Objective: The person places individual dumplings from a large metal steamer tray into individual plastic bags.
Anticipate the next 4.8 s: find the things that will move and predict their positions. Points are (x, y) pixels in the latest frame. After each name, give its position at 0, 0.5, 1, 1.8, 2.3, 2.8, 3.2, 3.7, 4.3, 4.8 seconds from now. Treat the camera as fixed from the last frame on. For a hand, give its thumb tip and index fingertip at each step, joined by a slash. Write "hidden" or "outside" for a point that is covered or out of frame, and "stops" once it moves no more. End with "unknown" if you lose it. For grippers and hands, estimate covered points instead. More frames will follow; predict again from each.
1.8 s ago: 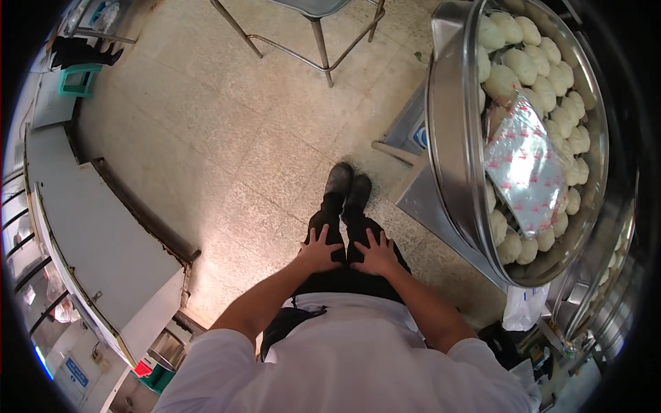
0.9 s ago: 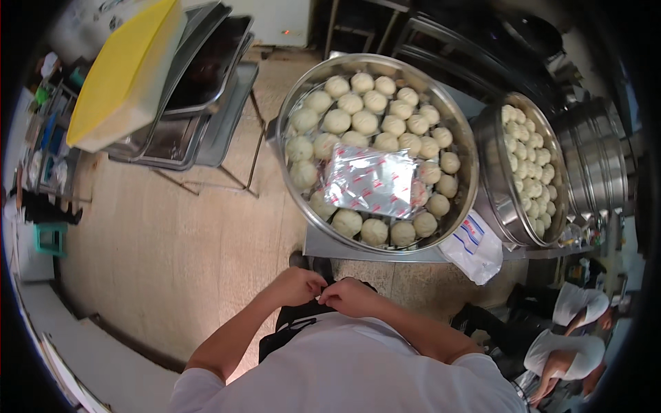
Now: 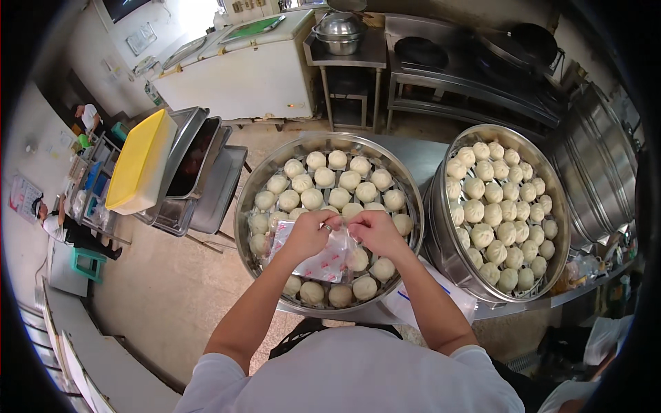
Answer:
pack of plastic bags with red print: (310, 254) (310, 254) (310, 254) (344, 195) stops
clear plastic bag: (339, 235) (328, 247) (300, 218) (252, 207) (274, 219) (286, 225) (291, 221) (293, 222) (300, 219) (307, 229)
white dumpling: hidden hidden hidden (362, 258) (361, 259) (320, 249) (312, 246) (302, 249) (309, 240) (323, 249)
white dumpling: hidden hidden hidden (339, 266) (339, 266) (339, 266) (336, 273) (307, 257) (312, 247) (317, 259)
left hand: (336, 222)/(339, 217) (331, 236)/(327, 234) (279, 211)/(273, 210) (242, 221)/(241, 222) (261, 228)/(265, 230) (282, 232)/(297, 234) (292, 234)/(302, 230) (289, 232)/(300, 230) (299, 229)/(314, 219) (301, 223)/(297, 216)
right hand: (352, 225)/(353, 221) (336, 225)/(337, 229) (334, 222)/(334, 214) (368, 182)/(369, 173) (359, 249)/(365, 247) (329, 257)/(338, 239) (334, 277)/(346, 258) (303, 253)/(311, 243) (301, 255)/(315, 222) (321, 247)/(319, 227)

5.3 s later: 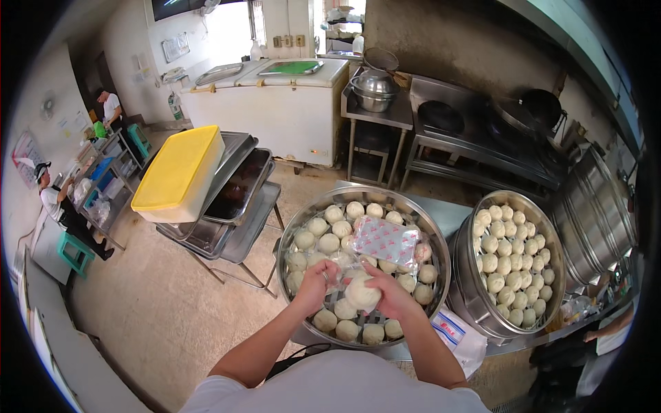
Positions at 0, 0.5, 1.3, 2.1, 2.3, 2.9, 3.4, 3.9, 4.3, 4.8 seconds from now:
clear plastic bag: (351, 279) (356, 279) (372, 287) (365, 300) (368, 288) (358, 290) (363, 296) (365, 294) (370, 296) (377, 299)
white dumpling: (362, 287) (362, 283) hidden hidden (370, 286) (361, 289) (364, 293) (367, 293) (369, 291) (378, 297)
white dumpling: (362, 296) (363, 292) hidden hidden hidden (354, 295) (359, 300) (361, 296) (366, 300) (374, 303)
left hand: (334, 265)/(338, 267) (366, 291)/(361, 286) (373, 296)/(373, 293) (367, 291)/(365, 289) (366, 278)/(364, 281) (346, 294)/(345, 285) (351, 295)/(349, 290) (353, 292)/(346, 287) (366, 290)/(359, 281) (371, 304)/(371, 287)
right hand: (366, 281)/(360, 265) (375, 278)/(367, 271) (379, 285)/(371, 288) (369, 299)/(379, 296) (369, 288)/(380, 282) (366, 295)/(373, 281) (363, 302)/(374, 283) (365, 302)/(379, 285) (379, 297)/(381, 286) (380, 306)/(384, 291)

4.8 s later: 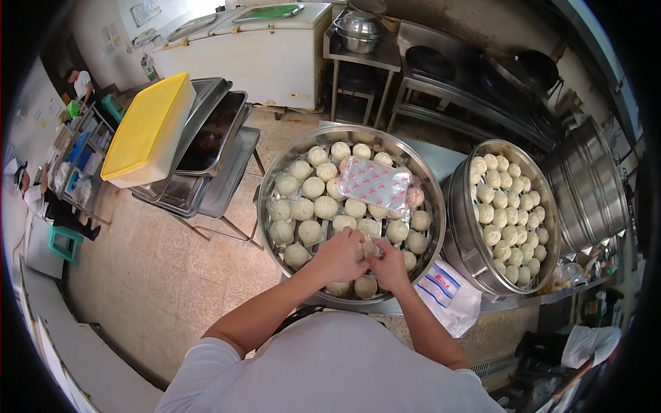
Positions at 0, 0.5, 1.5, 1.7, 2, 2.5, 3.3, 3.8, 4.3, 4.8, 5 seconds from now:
white dumpling: (369, 246) (368, 234) (368, 251) (370, 256) (369, 256) (371, 255) (377, 252) (374, 261) (381, 254) (364, 252) (364, 251)
left hand: (362, 254)/(361, 235) (361, 232)/(358, 229) (364, 267)/(363, 241) (359, 265)/(366, 244) (355, 259)/(361, 242) (354, 259)/(347, 253) (368, 248)/(378, 234) (367, 257)/(375, 245) (371, 262)/(376, 239) (359, 265)/(360, 242) (360, 262)/(363, 243)
right hand: (371, 255)/(375, 238) (388, 250)/(378, 241) (383, 254)/(380, 243) (384, 255)/(381, 245) (375, 266)/(376, 249) (372, 269)/(380, 256) (406, 239)/(401, 230) (379, 257)/(381, 249) (388, 263)/(394, 245) (372, 268)/(375, 257) (372, 265)/(375, 258)

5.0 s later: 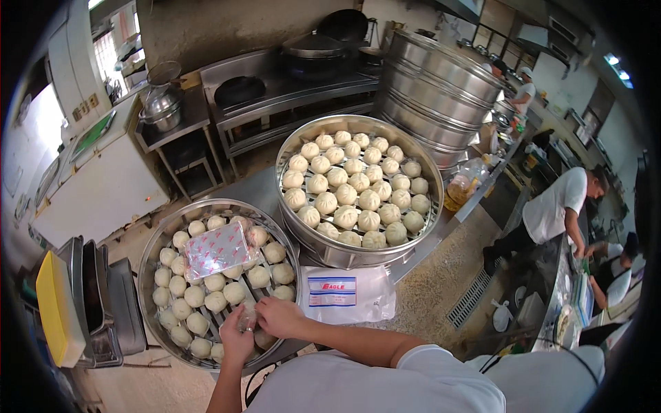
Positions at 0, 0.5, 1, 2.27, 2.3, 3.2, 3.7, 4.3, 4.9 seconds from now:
clear plastic bag: (247, 317) (257, 310) (257, 309) (263, 310) stops
left hand: (252, 321)/(242, 304) (256, 318)/(249, 300) (252, 309)/(251, 296) (254, 310)/(253, 299) (254, 310)/(252, 298) (251, 308)/(254, 299) (250, 308)/(253, 300) (255, 312)/(258, 302) (248, 310)/(251, 299)

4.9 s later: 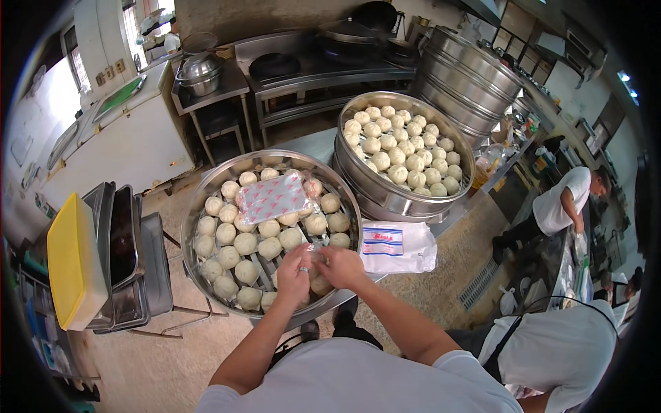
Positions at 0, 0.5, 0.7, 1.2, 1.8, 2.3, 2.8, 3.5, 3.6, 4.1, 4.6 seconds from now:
clear plastic bag: (313, 263) (311, 261) (309, 258) (327, 257) (313, 260) stops
round metal steamer tray of dumplings: (405, 151) (405, 151) (405, 151) (406, 151) (408, 143) (409, 137) (408, 138) (407, 153) (407, 154) (408, 154) (414, 153)
left hand: (308, 253)/(308, 245) (307, 254)/(303, 243) (306, 254)/(298, 241) (350, 249)/(341, 228) (353, 257)/(352, 233) (356, 253)/(353, 231) (355, 251)/(354, 229) (354, 252)/(353, 231) (353, 252)/(353, 231) (352, 254)/(351, 230) (359, 251)/(357, 228)
right hand: (320, 262)/(322, 252) (319, 260)/(322, 253) (321, 260)/(322, 249) (418, 207)/(425, 189) (426, 177)/(431, 171) (432, 163)/(436, 159) (431, 164)/(434, 160) (417, 199)/(421, 193) (415, 198)/(419, 192) (408, 200)/(414, 191) (409, 198)/(416, 183)

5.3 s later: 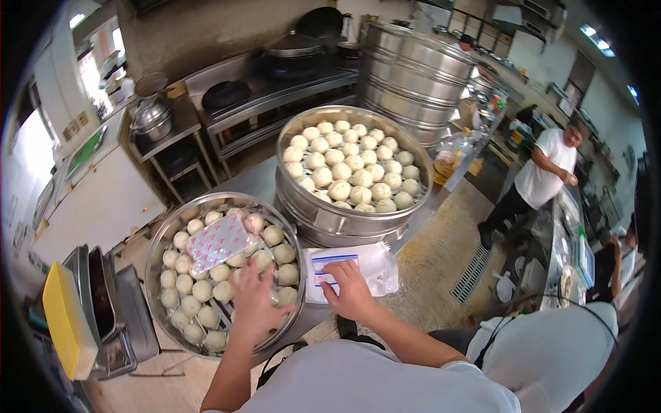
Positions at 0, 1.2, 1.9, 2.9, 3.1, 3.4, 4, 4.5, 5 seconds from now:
left hand: (289, 302)/(270, 265) (387, 243)/(384, 229) (490, 176)/(491, 166) (487, 129)/(485, 124) (490, 122)/(487, 117) (493, 116)/(490, 112) (490, 116)/(487, 112) (490, 120)/(486, 115) (490, 143)/(486, 137)
right hand: (327, 282)/(327, 269) (397, 227)/(399, 225) (492, 173)/(493, 168) (487, 125)/(486, 124) (490, 117)/(490, 117) (492, 114)/(491, 113) (489, 113)/(488, 112) (488, 116)/(487, 114) (490, 136)/(489, 135)

